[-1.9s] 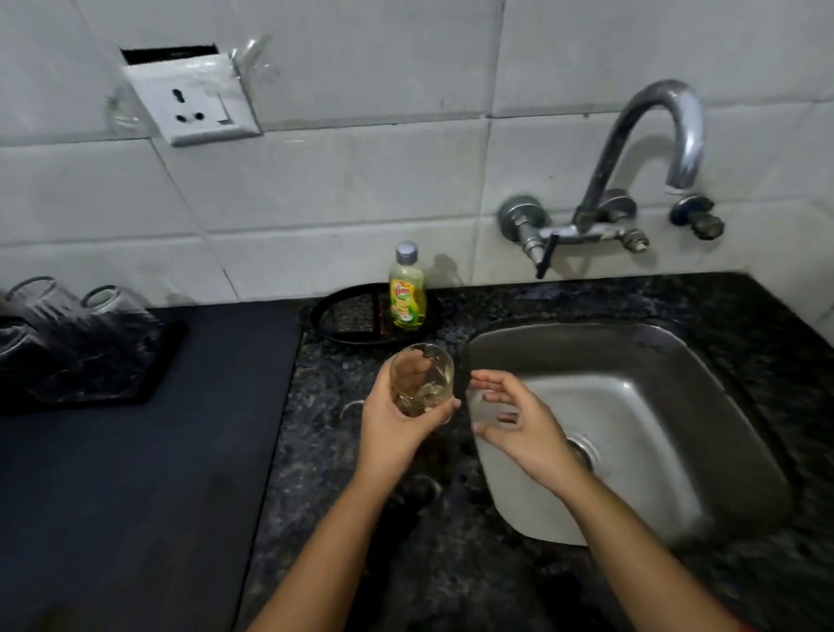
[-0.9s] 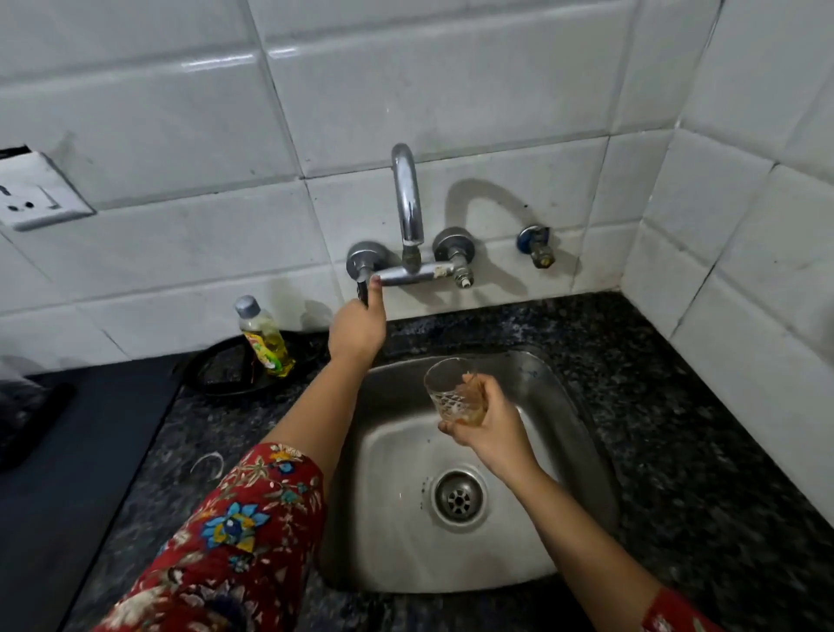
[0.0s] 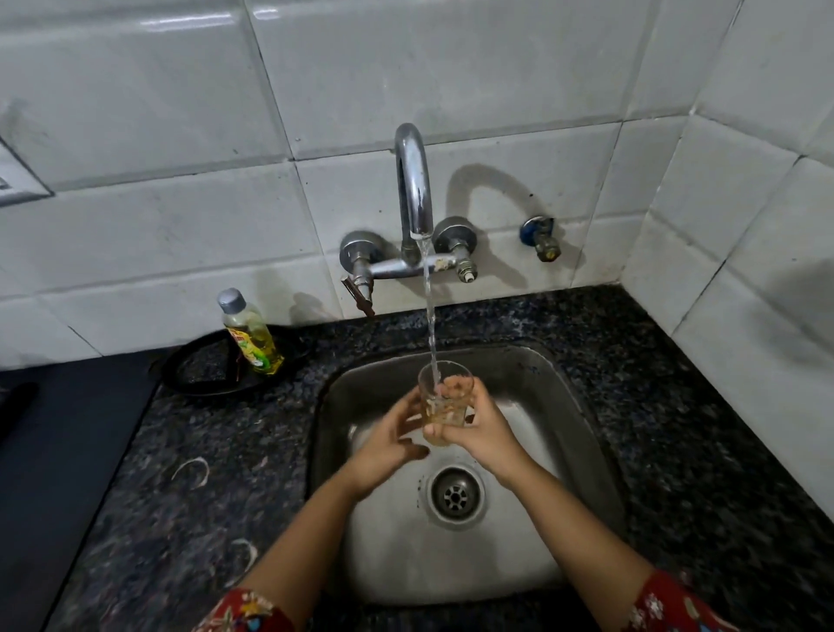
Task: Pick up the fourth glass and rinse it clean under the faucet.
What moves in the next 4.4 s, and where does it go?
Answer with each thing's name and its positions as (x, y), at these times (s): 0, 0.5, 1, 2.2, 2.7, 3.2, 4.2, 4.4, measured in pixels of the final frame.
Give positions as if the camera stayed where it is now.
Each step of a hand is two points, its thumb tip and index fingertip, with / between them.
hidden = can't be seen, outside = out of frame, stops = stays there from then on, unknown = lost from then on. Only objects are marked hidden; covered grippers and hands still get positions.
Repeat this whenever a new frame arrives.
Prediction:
small clear drinking glass: (446, 400) (421, 431) (424, 435) (425, 425) (427, 431) (414, 462) (426, 427) (430, 425)
left hand: (426, 457)/(429, 395) (424, 461)/(433, 420) (425, 468)/(437, 422) (438, 461)/(438, 422) (431, 468)/(437, 426) (383, 445)/(404, 422) (430, 462)/(445, 413) (449, 445)/(447, 413)
right hand: (429, 433)/(444, 388) (448, 456)/(421, 444) (448, 452)/(432, 439) (448, 447)/(444, 448) (444, 445)/(431, 442) (470, 466)/(443, 453) (453, 427)/(454, 435) (446, 442)/(438, 442)

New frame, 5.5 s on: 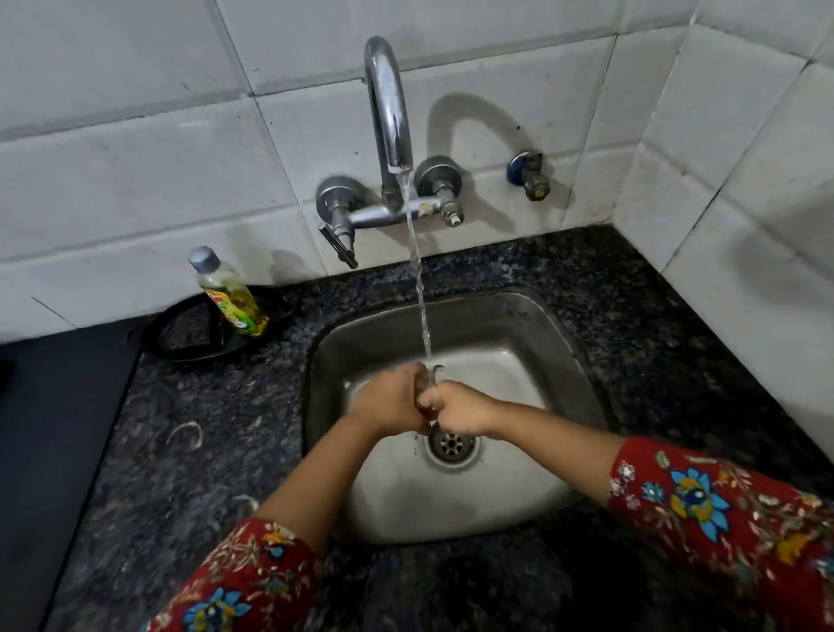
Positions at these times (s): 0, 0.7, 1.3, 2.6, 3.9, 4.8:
small clear drinking glass: (425, 397) (427, 390) (424, 356) (415, 364) (424, 356) (431, 368)
left hand: (429, 429)/(427, 388) (442, 412)/(450, 390) (452, 381)/(440, 356) (446, 365)/(442, 335) (452, 342)/(426, 316) (416, 317)/(443, 324)
right hand: (443, 430)/(428, 431) (442, 369)/(451, 378) (427, 331)/(429, 357) (426, 323)/(420, 339) (412, 300)/(420, 336) (409, 322)/(402, 297)

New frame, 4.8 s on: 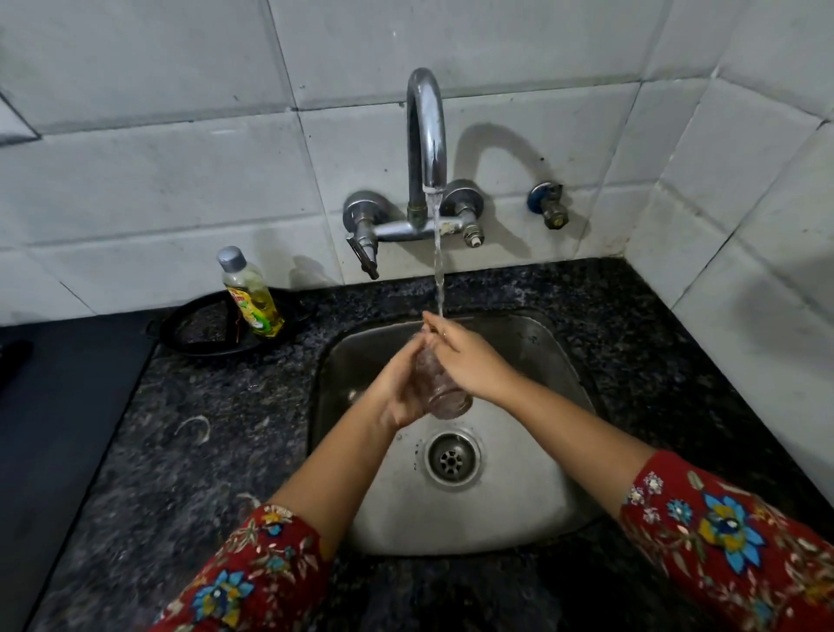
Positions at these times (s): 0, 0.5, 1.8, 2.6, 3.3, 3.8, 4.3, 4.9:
small clear drinking glass: (443, 382) (429, 366) (440, 358) (433, 370) (425, 376) (435, 410) (452, 380) (441, 360)
left hand: (431, 331)/(457, 340) (400, 347)/(432, 338) (395, 305)/(443, 324) (450, 412)/(450, 350) (434, 411)/(436, 372) (451, 427)/(417, 426) (424, 359)/(426, 354) (395, 274)/(348, 235)
right hand: (425, 335)/(420, 311) (404, 355)/(416, 334) (413, 344)/(418, 338) (430, 397)/(431, 344) (459, 391)/(437, 402) (433, 394)/(422, 401) (473, 353)/(434, 375) (424, 363)/(436, 323)

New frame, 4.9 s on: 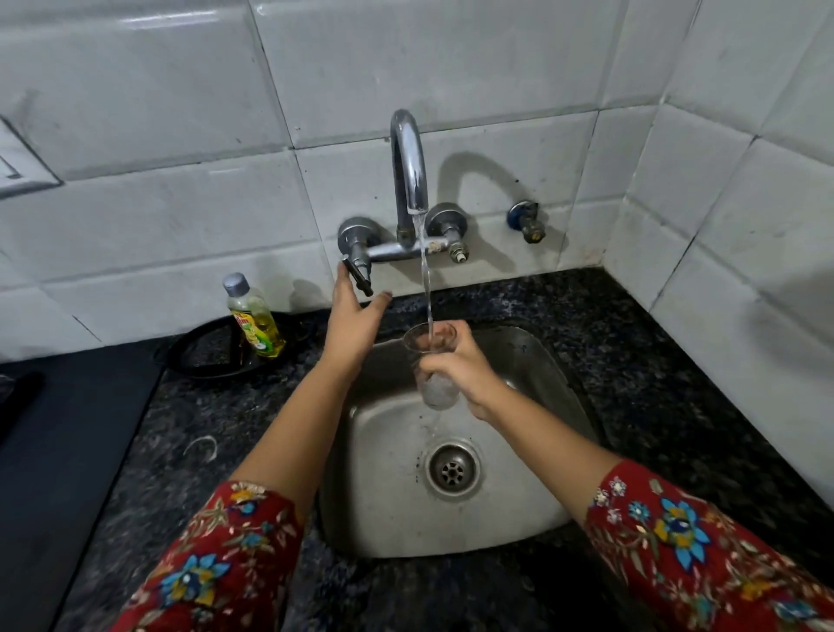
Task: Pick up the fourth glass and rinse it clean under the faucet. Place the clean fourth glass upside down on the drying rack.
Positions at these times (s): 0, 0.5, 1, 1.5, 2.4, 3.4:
small clear drinking glass: (434, 366) (438, 388) (481, 402) (486, 396) outside outside
left hand: (387, 289)/(343, 256) (396, 339)/(378, 307) (415, 415)/(417, 406) (419, 413)/(422, 405) outside outside
right hand: (418, 369)/(428, 333) (414, 376)/(414, 368) (468, 433)/(455, 365) (464, 427)/(470, 375) outside outside

